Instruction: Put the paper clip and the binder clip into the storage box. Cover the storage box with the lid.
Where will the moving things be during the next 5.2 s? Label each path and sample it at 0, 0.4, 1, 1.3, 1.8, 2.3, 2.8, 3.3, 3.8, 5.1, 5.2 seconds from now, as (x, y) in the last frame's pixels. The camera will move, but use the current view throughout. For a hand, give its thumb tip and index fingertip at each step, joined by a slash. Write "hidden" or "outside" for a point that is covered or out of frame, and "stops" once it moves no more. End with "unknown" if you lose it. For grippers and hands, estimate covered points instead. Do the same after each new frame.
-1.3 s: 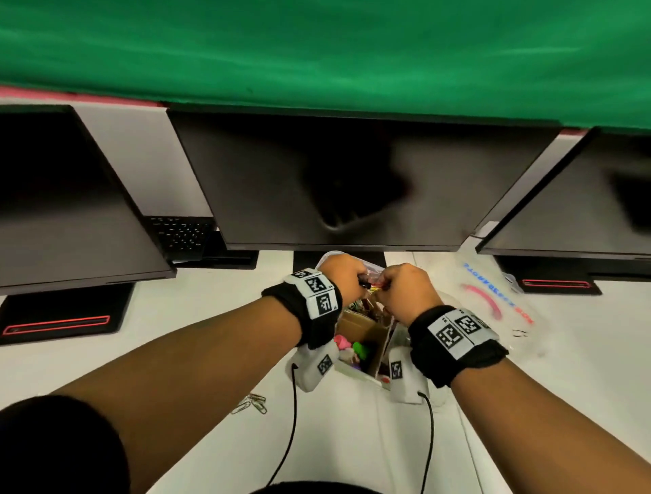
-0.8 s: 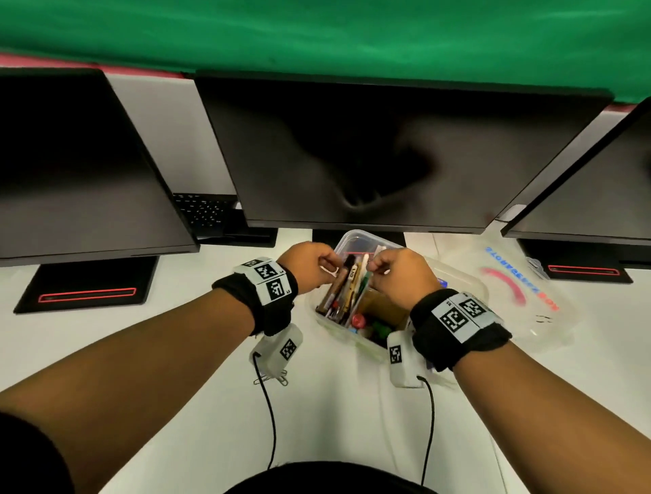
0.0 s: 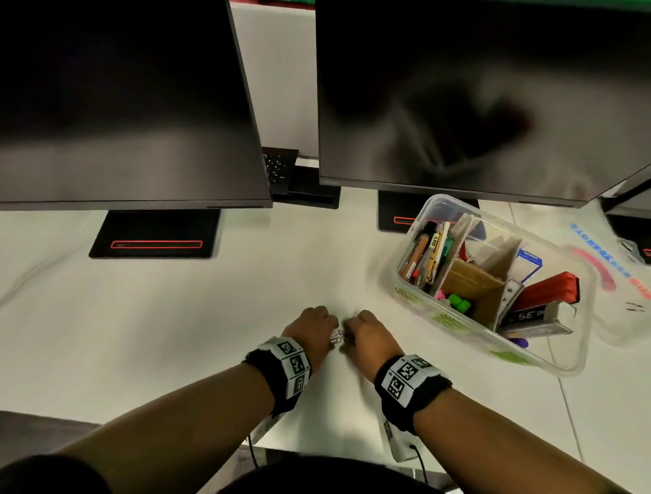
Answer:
clear plastic storage box with stationery: (492, 285) (492, 285) (492, 285) (492, 285) (492, 285) (492, 285) (492, 285) (492, 285) (486, 280) (452, 280) (439, 280)
clear lid with pink handle: (600, 270) (600, 270) (600, 270) (600, 270) (600, 270) (600, 270) (600, 270) (600, 270) (600, 270) (589, 280) (580, 278)
bunch of metal paper clips: (338, 336) (342, 346) (339, 345) (367, 344) (373, 342) (373, 346) (391, 335) hidden hidden hidden hidden
left hand: (332, 339)/(334, 322) (330, 336)/(331, 335) (332, 339)/(331, 339) (337, 341)/(337, 339) (363, 335)/(379, 323) (365, 342)/(363, 340) (385, 325)/(391, 323) (411, 262)/(421, 250) (413, 251)/(426, 226) (372, 263)/(374, 223) (359, 266)/(360, 226)
right hand: (343, 344)/(344, 332) (354, 340)/(351, 342) (372, 346)/(361, 343) (380, 340)/(372, 340) (383, 344)/(379, 334) (391, 345)/(384, 345) (386, 317)/(376, 326) (450, 275)/(439, 280) (519, 250)/(502, 241) (567, 303)/(564, 287) (563, 304)/(560, 286)

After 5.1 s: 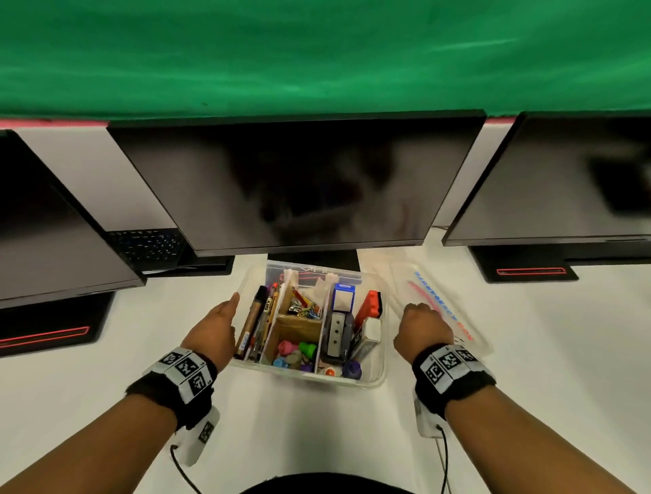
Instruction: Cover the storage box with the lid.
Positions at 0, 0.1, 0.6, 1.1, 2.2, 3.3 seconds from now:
clear plastic storage box with stationery: (309, 326) (296, 329) (241, 341) (243, 353) stops
clear lid with pink handle: (437, 306) (428, 305) (325, 272) (200, 282) (247, 335) (245, 336)
left hand: (230, 323)/(232, 286) (216, 328)/(218, 291) (157, 356)/(156, 311) (114, 286)/(112, 263) (166, 311)/(167, 299) (194, 381)/(205, 317)
right hand: (408, 331)/(410, 316) (402, 332)/(404, 316) (353, 299)/(347, 288) (205, 299)/(188, 285) (299, 352)/(316, 356) (266, 312)/(284, 279)

